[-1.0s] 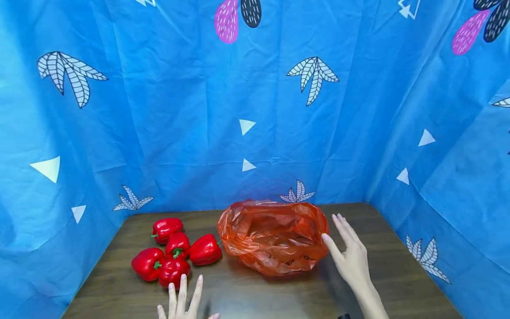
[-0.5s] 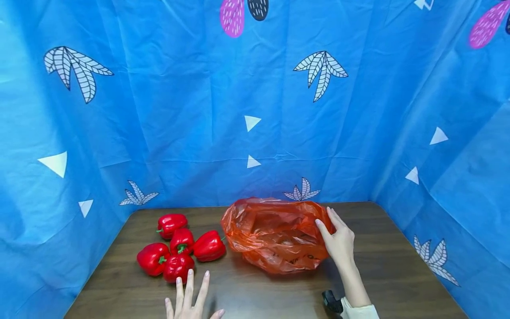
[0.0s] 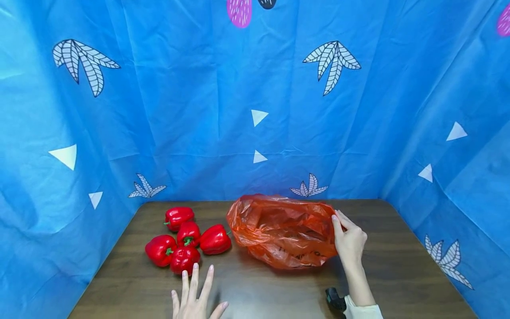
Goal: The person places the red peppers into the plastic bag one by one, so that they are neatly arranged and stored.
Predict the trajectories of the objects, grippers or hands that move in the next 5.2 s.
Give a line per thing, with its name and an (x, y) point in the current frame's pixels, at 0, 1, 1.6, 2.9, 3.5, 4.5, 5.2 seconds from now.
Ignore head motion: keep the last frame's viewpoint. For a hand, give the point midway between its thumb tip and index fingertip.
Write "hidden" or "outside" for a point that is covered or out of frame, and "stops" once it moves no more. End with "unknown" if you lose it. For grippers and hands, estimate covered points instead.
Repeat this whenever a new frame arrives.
red bell pepper: (161, 250) (161, 250) (161, 250) (159, 248) (157, 237) (285, 211) (304, 230)
left hand: (219, 288) (143, 241) (153, 240) (150, 244) (147, 232) (283, 208) (303, 228)

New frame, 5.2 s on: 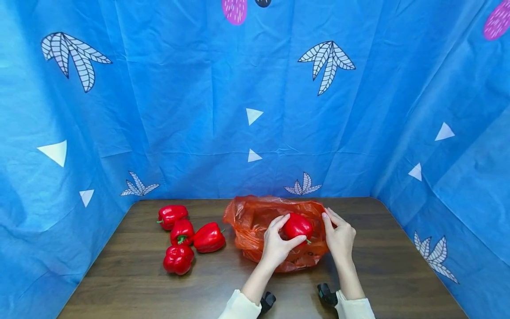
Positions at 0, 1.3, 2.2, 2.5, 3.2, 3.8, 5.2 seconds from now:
left hand: (297, 226) (299, 237) (292, 226) (280, 227) (205, 225) (175, 239) (174, 253)

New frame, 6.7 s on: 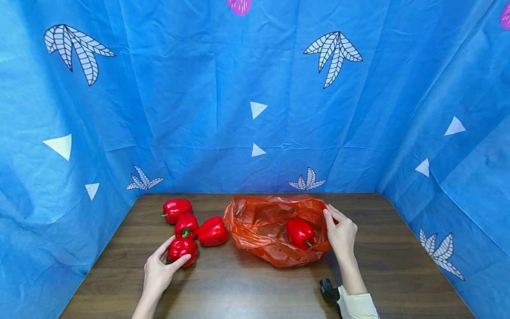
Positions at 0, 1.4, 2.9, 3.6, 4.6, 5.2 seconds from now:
red bell pepper: (182, 253) (193, 233) (280, 226) (284, 232) (291, 236) (293, 239)
left hand: (180, 246) (188, 226) (281, 220) (287, 228) (295, 235) (293, 234)

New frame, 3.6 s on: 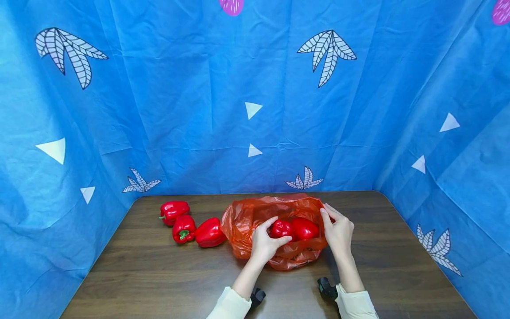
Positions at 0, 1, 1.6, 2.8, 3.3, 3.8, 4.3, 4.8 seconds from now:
red bell pepper: (281, 232) (289, 236) (291, 238) stops
left hand: (285, 228) (292, 235) (291, 233) (206, 212) (173, 215) (172, 223) (176, 227) (178, 225)

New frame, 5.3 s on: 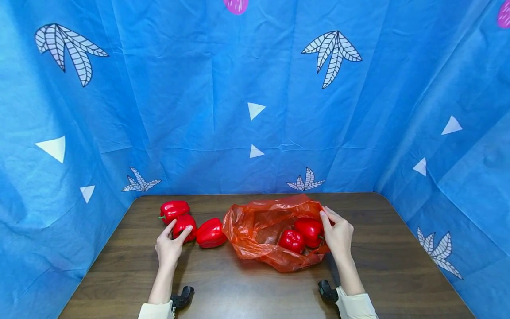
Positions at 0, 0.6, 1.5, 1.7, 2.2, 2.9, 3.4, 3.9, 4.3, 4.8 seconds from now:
red bell pepper: (184, 228) (183, 229) (192, 215) (210, 214) (250, 224) (265, 236) stops
left hand: (178, 225) (177, 226) (186, 211) (203, 211) (249, 220) (265, 233) (266, 237) (267, 241) unknown

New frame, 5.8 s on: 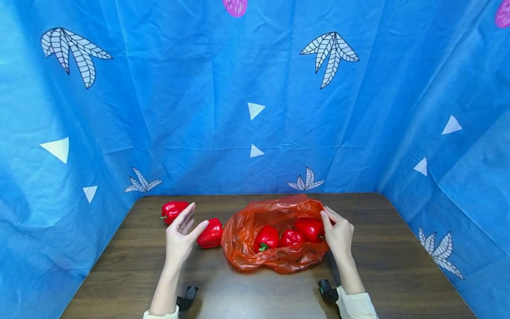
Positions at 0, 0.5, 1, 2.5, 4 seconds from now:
left hand: (198, 213) (193, 217) (196, 221) (206, 231) (199, 228)

